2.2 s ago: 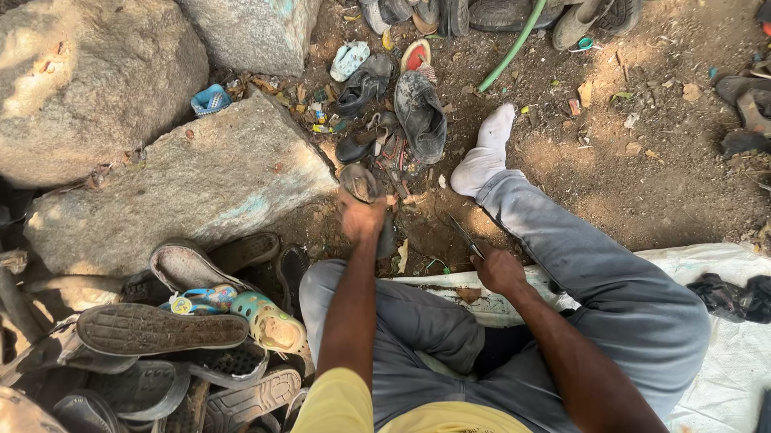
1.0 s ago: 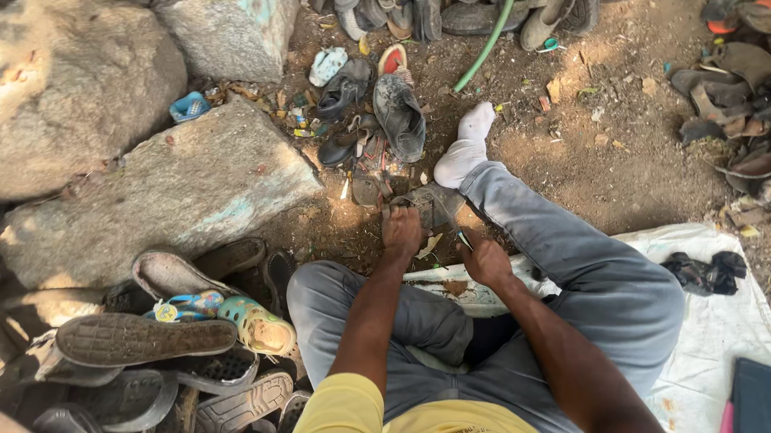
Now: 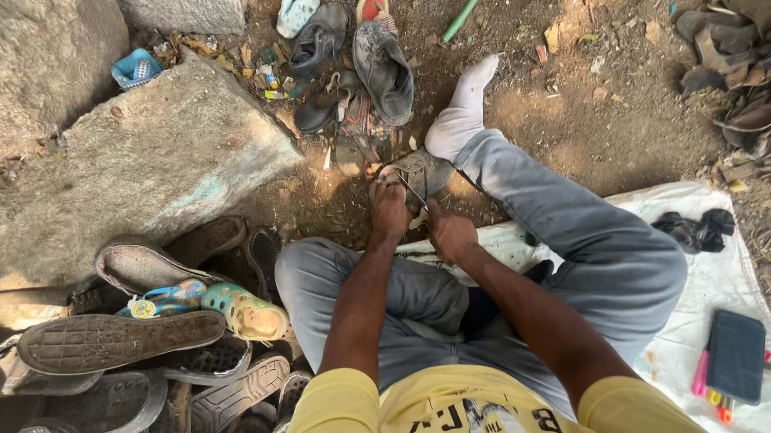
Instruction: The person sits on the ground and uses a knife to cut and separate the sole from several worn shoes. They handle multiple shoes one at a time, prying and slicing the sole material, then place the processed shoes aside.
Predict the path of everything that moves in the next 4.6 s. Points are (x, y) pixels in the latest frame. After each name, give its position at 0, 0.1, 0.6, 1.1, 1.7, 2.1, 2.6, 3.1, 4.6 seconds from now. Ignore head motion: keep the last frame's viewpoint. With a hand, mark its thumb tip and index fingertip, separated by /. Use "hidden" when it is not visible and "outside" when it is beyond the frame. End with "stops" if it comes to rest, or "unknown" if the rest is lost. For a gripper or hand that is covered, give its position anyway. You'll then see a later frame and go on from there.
knife with green handle: (417, 196) (421, 202) (430, 219) (425, 212) (423, 208) (420, 208) (423, 226) (426, 238) (458, 226)
worn grey-brown sandal: (413, 177) (415, 181) (414, 184) (415, 179) (417, 176) (419, 178) (424, 178) (435, 181) (447, 182)
left hand: (407, 209)/(402, 197) (407, 207)/(402, 199) (406, 209)/(402, 200) (408, 204)/(402, 203) (409, 202)/(399, 183) (413, 201)/(404, 192) (419, 198)/(410, 198) (428, 200)/(417, 199) (461, 198)/(445, 201)
right hand: (435, 223)/(434, 208) (436, 229)/(440, 207) (445, 245)/(444, 216) (443, 237)/(445, 218) (431, 226)/(430, 218) (428, 226)/(428, 235) (419, 237)/(422, 243) (421, 252)/(419, 257) (456, 237)/(456, 242)

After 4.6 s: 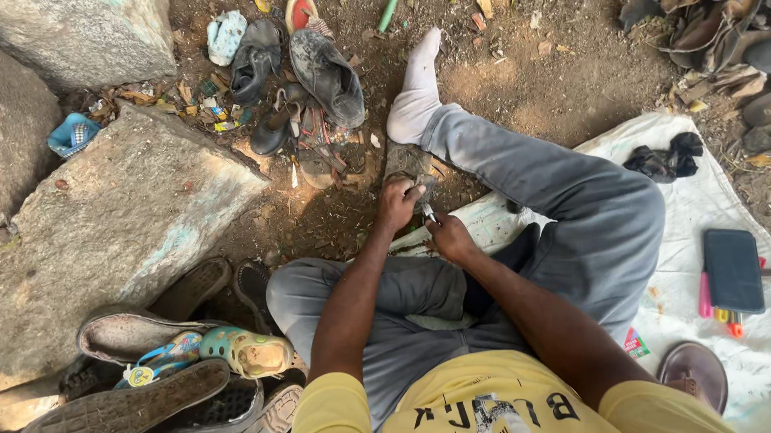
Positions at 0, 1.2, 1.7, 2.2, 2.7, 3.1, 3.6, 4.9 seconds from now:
knife with green handle: (429, 213) (433, 209) (430, 215) (424, 219) (424, 206) (430, 209) (428, 199) (406, 197)
worn grey-brown sandal: (407, 172) (418, 167) (417, 167) (415, 167) (420, 166) (420, 167) (372, 191) (371, 186)
left hand: (424, 185)/(410, 192) (427, 175)/(422, 185) (425, 169)/(424, 179) (418, 171)/(423, 171) (419, 160)/(423, 155) (402, 184)/(411, 179) (414, 201)/(401, 191) (381, 161)/(382, 170)
right hand: (429, 224)/(431, 229) (430, 217)/(433, 226) (423, 230)/(422, 238) (419, 227)/(428, 226) (419, 210)/(423, 208) (421, 220)/(422, 226) (424, 207)/(426, 201) (409, 216)/(416, 200)

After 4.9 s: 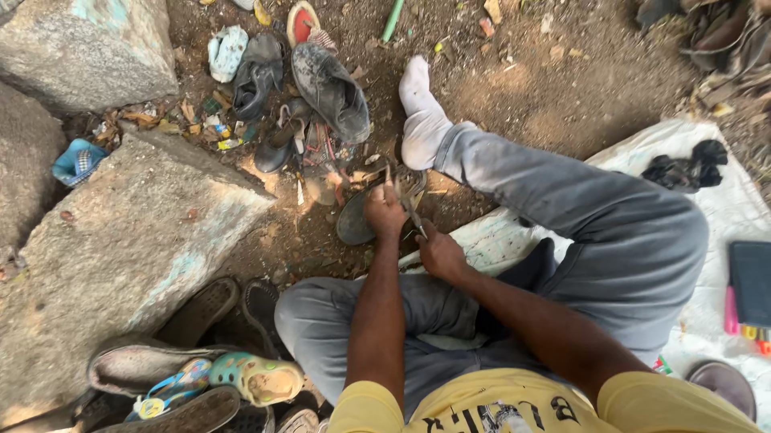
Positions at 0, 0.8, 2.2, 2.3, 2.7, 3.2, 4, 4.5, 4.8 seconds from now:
knife with green handle: (414, 218) (400, 224) (416, 211) (413, 209) (415, 241) (414, 268) (438, 261) (435, 248) (435, 218)
worn grey-brown sandal: (378, 207) (382, 201) (386, 192) (386, 192) (388, 198) (391, 192) (409, 199) (411, 201) (409, 194)
left hand: (388, 182)/(389, 190) (365, 187)/(372, 197) (400, 189)/(375, 184) (400, 190)/(374, 183) (396, 191)/(377, 189) (391, 186)/(382, 191) (382, 189)/(392, 198) (377, 191)/(387, 204) (380, 189)/(389, 204)
right hand: (418, 238)/(424, 220) (406, 247)/(414, 229) (423, 229)/(428, 215) (412, 218)/(416, 206) (423, 259)/(427, 243) (419, 291)/(426, 283) (435, 278)/(450, 260) (424, 269)/(435, 264) (420, 238)/(425, 236)

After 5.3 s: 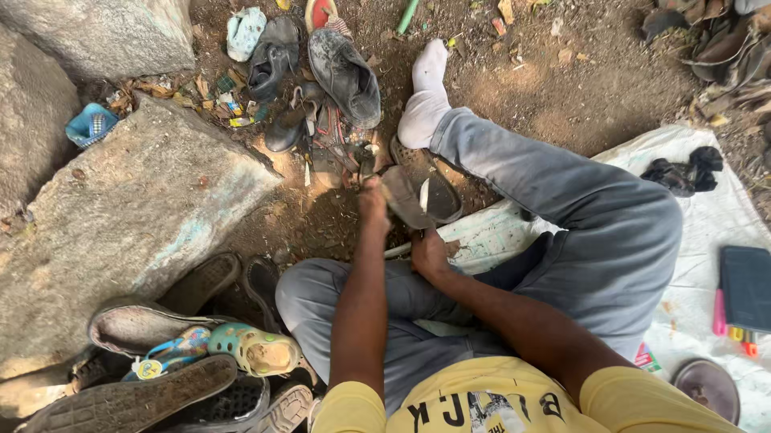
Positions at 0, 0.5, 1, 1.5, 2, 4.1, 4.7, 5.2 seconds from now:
knife with green handle: (424, 206) (418, 187) (396, 175) (405, 195) (401, 202) (421, 194) (412, 192) (423, 199)
worn grey-brown sandal: (404, 192) (389, 199) (381, 197) (382, 204) (373, 206) hidden hidden hidden
left hand: (375, 180)/(384, 181) (365, 191)/(356, 198) (360, 181)/(350, 194) (358, 189)/(348, 201) (352, 198)/(347, 211) (274, 211)/(281, 199) (346, 151)/(329, 148) (338, 144)/(324, 130)
right hand: (415, 233)/(421, 224) (420, 198)/(420, 182) (404, 187)/(405, 179) (416, 223)/(414, 194) (415, 222)/(401, 197) (428, 215)/(428, 197) (420, 215)/(422, 199) (425, 219)/(430, 200)

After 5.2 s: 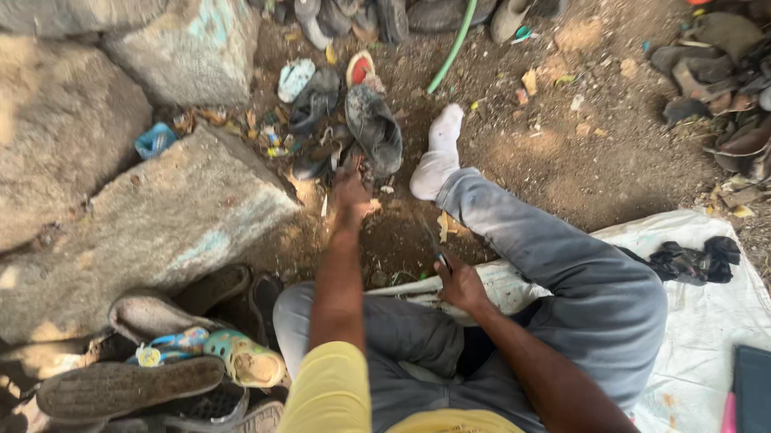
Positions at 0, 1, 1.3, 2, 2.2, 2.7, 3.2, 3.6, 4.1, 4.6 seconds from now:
knife with green handle: (435, 247) (441, 236) (438, 235) (431, 241) (431, 242) (422, 226) (420, 225) (418, 226) (417, 247) (420, 231)
brown sandal with red patterned straps: (354, 174) (391, 210) (400, 218) (399, 231) (400, 238) (403, 243) (402, 238) (404, 239) (401, 239) (392, 243)
left hand: (366, 185)/(356, 171) (387, 216)/(388, 228) (422, 212)/(400, 207) (401, 208)/(397, 203) (403, 211)/(399, 213) (403, 211)/(400, 205) (402, 212)/(399, 205) (400, 213)/(397, 206) (387, 210)/(389, 204) (374, 193)/(371, 192)
right hand: (433, 265)/(442, 248) (439, 254)/(450, 234) (438, 257)/(447, 238) (435, 267)/(441, 250) (436, 264)/(441, 250) (430, 237)/(433, 232) (422, 235)/(425, 230) (418, 235)/(424, 235) (417, 256)/(421, 253) (422, 249)/(432, 251)

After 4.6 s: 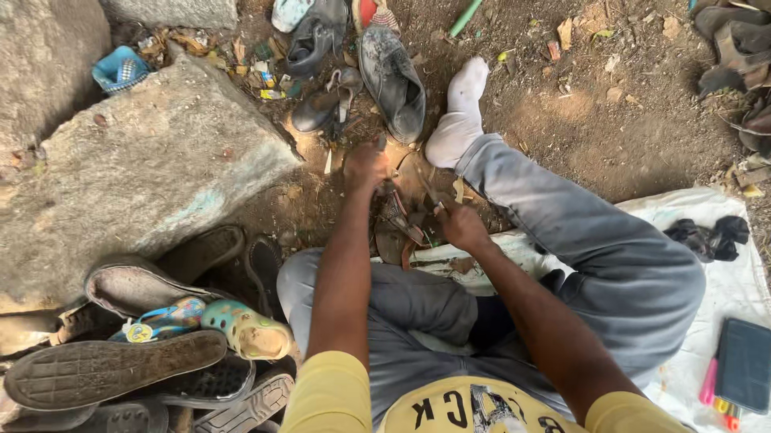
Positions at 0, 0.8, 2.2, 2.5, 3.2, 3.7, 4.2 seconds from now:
knife with green handle: (432, 196) (411, 183) (407, 209) (385, 193) (461, 195) (455, 201) (434, 183)
brown sandal with red patterned straps: (399, 207) (405, 201) (401, 201) (388, 203) (408, 185) (417, 177) (411, 173)
left hand: (383, 151)/(378, 150) (389, 179)/(379, 156) (382, 187)/(372, 173) (365, 187)/(360, 183) (426, 228)/(406, 197) (431, 194)/(419, 184) (430, 199)/(420, 200)
right hand: (436, 215)/(444, 217) (424, 202)/(432, 204) (417, 229)/(419, 217) (402, 211)/(404, 207) (462, 222)/(472, 195) (462, 222)/(465, 198) (440, 195)/(436, 174)

